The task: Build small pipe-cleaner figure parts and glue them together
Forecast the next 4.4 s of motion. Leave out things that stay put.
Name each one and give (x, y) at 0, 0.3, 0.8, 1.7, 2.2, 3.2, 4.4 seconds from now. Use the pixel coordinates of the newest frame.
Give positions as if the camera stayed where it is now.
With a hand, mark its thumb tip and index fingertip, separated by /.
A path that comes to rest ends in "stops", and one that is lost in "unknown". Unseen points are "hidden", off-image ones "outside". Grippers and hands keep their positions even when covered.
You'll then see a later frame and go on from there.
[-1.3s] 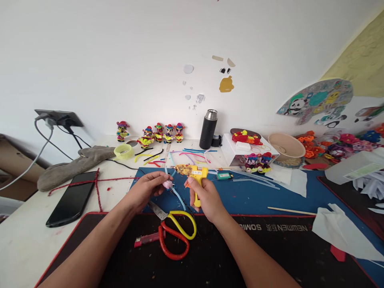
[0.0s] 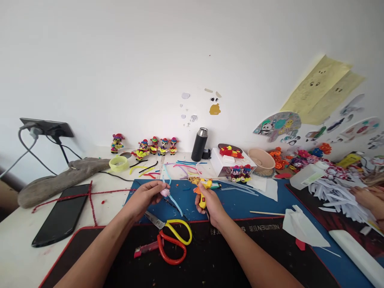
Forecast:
yellow hot glue gun: (203, 186) (193, 184) (189, 180) (188, 185) (190, 180) stops
right hand: (199, 181)/(195, 191) (191, 175)/(186, 187) (186, 174)/(184, 183) (188, 189)/(192, 199) (175, 183)/(174, 192) (172, 186)/(172, 189) (178, 179)/(180, 186)

